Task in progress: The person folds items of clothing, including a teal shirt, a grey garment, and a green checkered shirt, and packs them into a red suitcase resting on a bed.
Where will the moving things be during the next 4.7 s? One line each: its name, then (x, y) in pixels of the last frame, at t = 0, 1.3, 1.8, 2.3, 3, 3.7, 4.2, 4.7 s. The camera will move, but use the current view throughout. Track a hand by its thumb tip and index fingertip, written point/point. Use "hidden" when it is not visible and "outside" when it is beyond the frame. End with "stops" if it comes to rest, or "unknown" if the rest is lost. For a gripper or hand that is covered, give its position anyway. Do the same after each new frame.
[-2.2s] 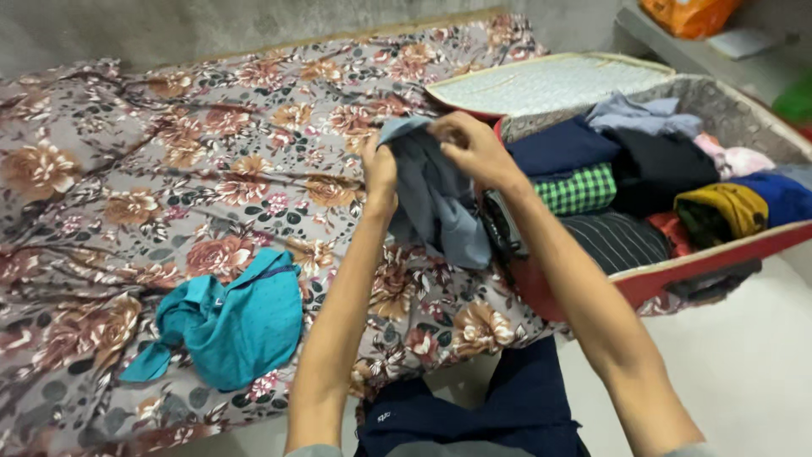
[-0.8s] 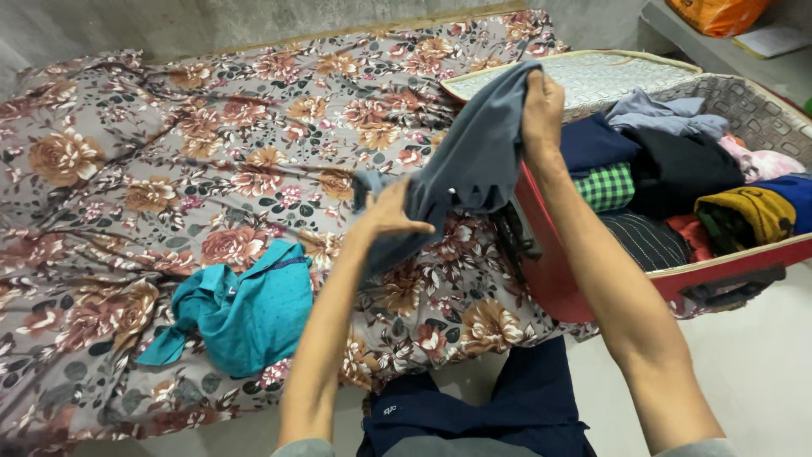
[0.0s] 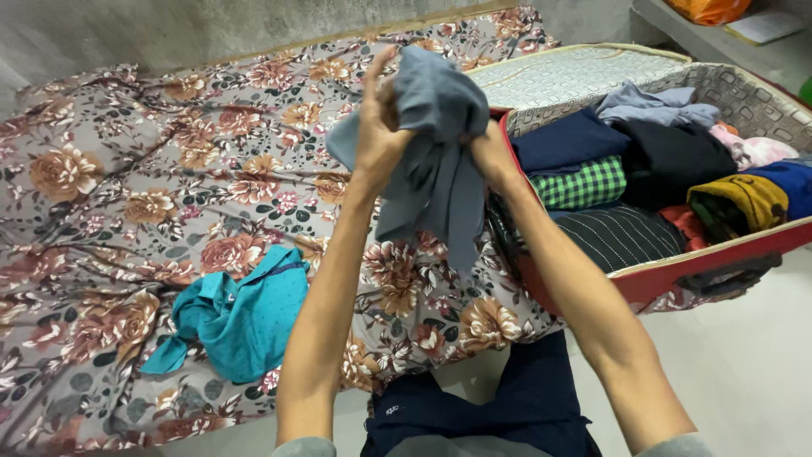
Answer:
grey garment: (431, 140) (416, 157) (437, 162) (382, 166) (230, 268) (238, 284) stops
navy blue garment: (567, 141) (567, 141) (567, 141) (567, 141) (567, 141) (567, 141) (567, 141) (589, 137)
left hand: (432, 125)/(388, 52) (356, 125)/(378, 114) (380, 151)/(382, 148) (332, 164)/(355, 156) (177, 249)/(123, 266) (333, 176)/(308, 156) (539, 158)/(519, 122) (550, 173)/(545, 137)
right hand: (461, 130)/(453, 128) (473, 161)/(470, 154) (474, 138)/(468, 145) (420, 135)/(407, 138) (249, 222)/(265, 211) (398, 158)/(411, 137) (578, 149)/(597, 130) (595, 172)/(612, 155)

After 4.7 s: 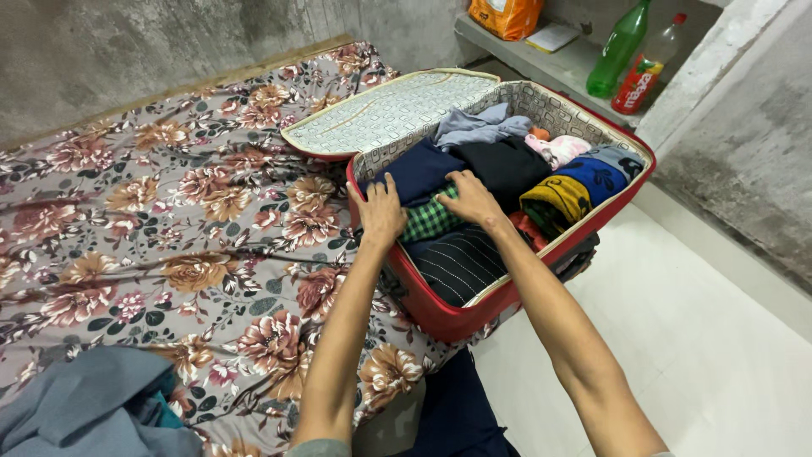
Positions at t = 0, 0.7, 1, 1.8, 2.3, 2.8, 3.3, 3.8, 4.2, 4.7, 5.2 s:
navy blue garment: (419, 171) (365, 184) (340, 209) (294, 247) (262, 261) (268, 272) (268, 239) (246, 235) (288, 246) (261, 260) (252, 279)
left hand: (401, 207)/(386, 175) (325, 153)/(340, 159) (308, 187)/(307, 176) (278, 228)/(290, 216) (207, 205)/(221, 191) (210, 243)/(184, 199) (248, 236)/(218, 209) (137, 203)/(101, 199) (253, 284)/(201, 211) (174, 256)/(170, 221) (200, 242)/(150, 212)
right hand: (439, 197)/(449, 177) (388, 172)/(386, 167) (362, 169)/(355, 183) (282, 177)/(276, 194) (268, 208)/(276, 187) (334, 163)/(327, 144) (313, 137)/(279, 143) (312, 176)/(332, 119) (331, 163)/(328, 171) (324, 168)/(347, 138) (270, 217)/(267, 202)

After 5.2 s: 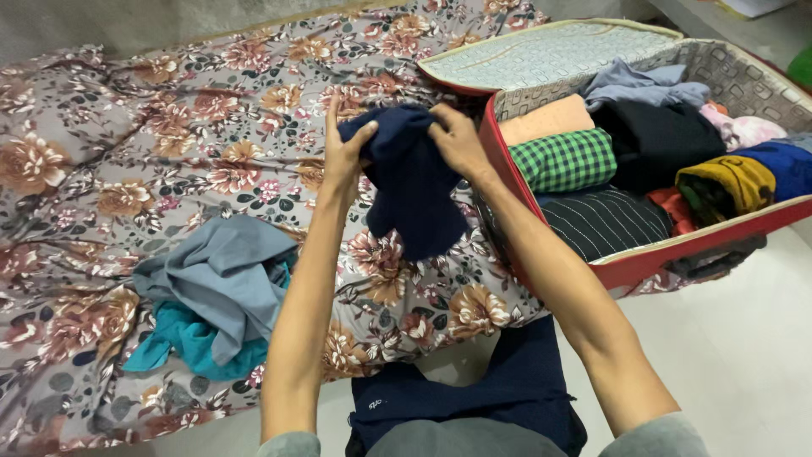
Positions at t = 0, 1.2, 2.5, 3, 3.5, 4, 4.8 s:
navy blue garment: (410, 175) (399, 183) (182, 268) (218, 291) stops
green checkered shirt: (563, 161) (563, 161) (563, 161) (563, 161) (563, 161) (546, 168) (539, 88)
left hand: (377, 130)/(337, 96) (374, 146)/(389, 143) (137, 240)/(116, 244) (199, 203)/(167, 202) (383, 124)/(364, 108) (519, 135)/(503, 115) (481, 134)/(485, 123)
right hand: (429, 127)/(428, 114) (411, 149)/(399, 149) (175, 214)/(206, 170) (270, 169)/(294, 145) (457, 121)/(484, 102) (569, 181)/(585, 136) (594, 74)/(571, 81)

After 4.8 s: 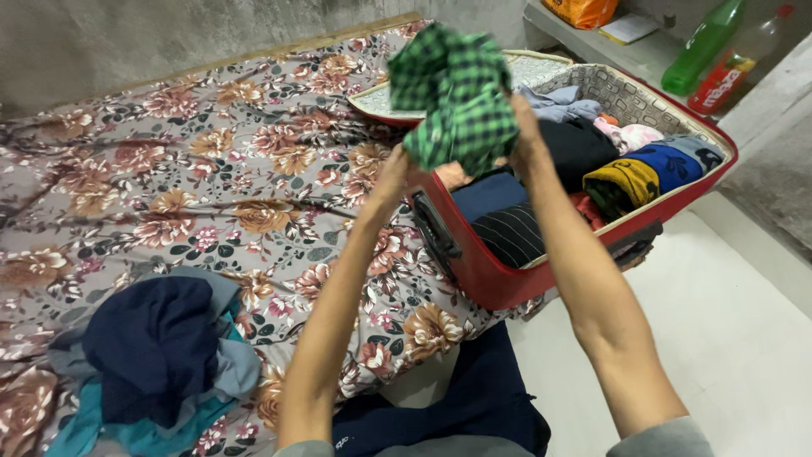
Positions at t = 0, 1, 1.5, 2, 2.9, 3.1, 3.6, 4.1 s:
green checkered shirt: (457, 104) (413, 143) (434, 161) (434, 169) (417, 182) (422, 180) (406, 176) (434, 171)
left hand: (413, 149)/(417, 140) (370, 149)/(383, 150) (405, 172)/(376, 172) (388, 191)/(371, 170) (364, 173)/(382, 167) (365, 177)/(381, 171) (347, 172)/(370, 161) (378, 174)/(388, 178)
right hand: (500, 89)/(483, 97) (461, 137)/(456, 128) (471, 113)/(464, 111) (483, 122)/(481, 118) (444, 135)/(444, 140) (469, 124)/(462, 134) (409, 157)/(455, 117) (471, 107)/(461, 121)

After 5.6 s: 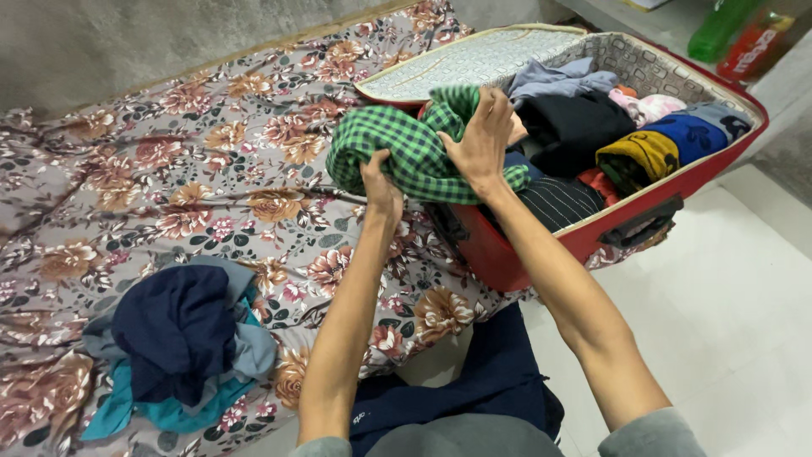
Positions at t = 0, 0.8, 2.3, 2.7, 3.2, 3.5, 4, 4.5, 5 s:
green checkered shirt: (409, 152) (442, 167) (430, 162) (430, 164) (440, 156) (418, 178) (447, 169) (428, 180) (418, 179)
left hand: (386, 154)/(380, 139) (389, 183)/(390, 203) (353, 164)/(341, 151) (390, 187)/(370, 186) (396, 210)/(421, 201) (381, 200)/(406, 181) (384, 191)/(400, 180) (354, 183)/(375, 173) (360, 193)/(389, 189)
right hand: (438, 133)/(482, 86) (481, 106)/(475, 114) (514, 111)/(505, 107) (431, 167)/(447, 138) (415, 216)/(415, 205) (432, 169)/(433, 150) (509, 85)/(506, 88) (501, 115)/(514, 101) (434, 148)/(436, 146)

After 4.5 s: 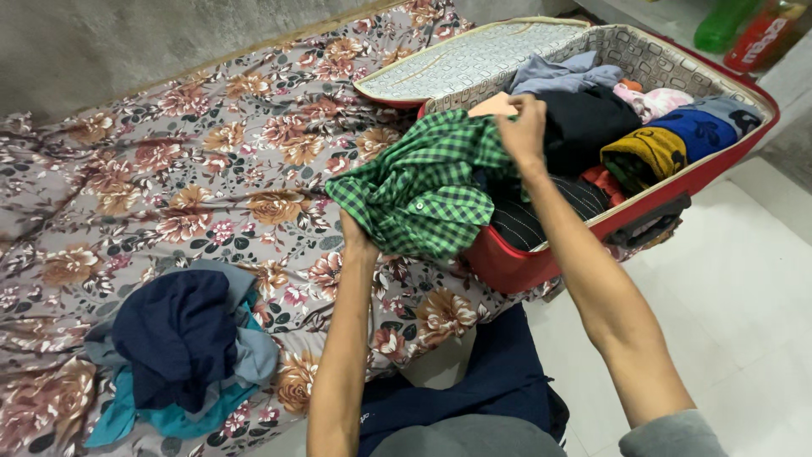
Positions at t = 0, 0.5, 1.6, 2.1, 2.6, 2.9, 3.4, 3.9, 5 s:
green checkered shirt: (425, 182) (415, 180) (397, 193) (407, 202) (408, 191) (411, 205) (399, 210) (394, 192) (380, 155)
left hand: (350, 186)/(371, 175) (356, 196)/(386, 190) (342, 186)/(364, 174) (363, 191)/(367, 178) (368, 194)/(391, 187) (381, 211)/(402, 206) (346, 215)/(364, 202) (324, 204)/(352, 187) (352, 160)/(359, 150)
right hand: (500, 112)/(512, 98) (431, 149)/(433, 146) (436, 137)/(431, 130) (426, 177)/(411, 164) (444, 87)/(448, 47) (401, 156)/(369, 167) (452, 129)/(455, 126) (411, 182)/(413, 135) (424, 83)/(435, 45)

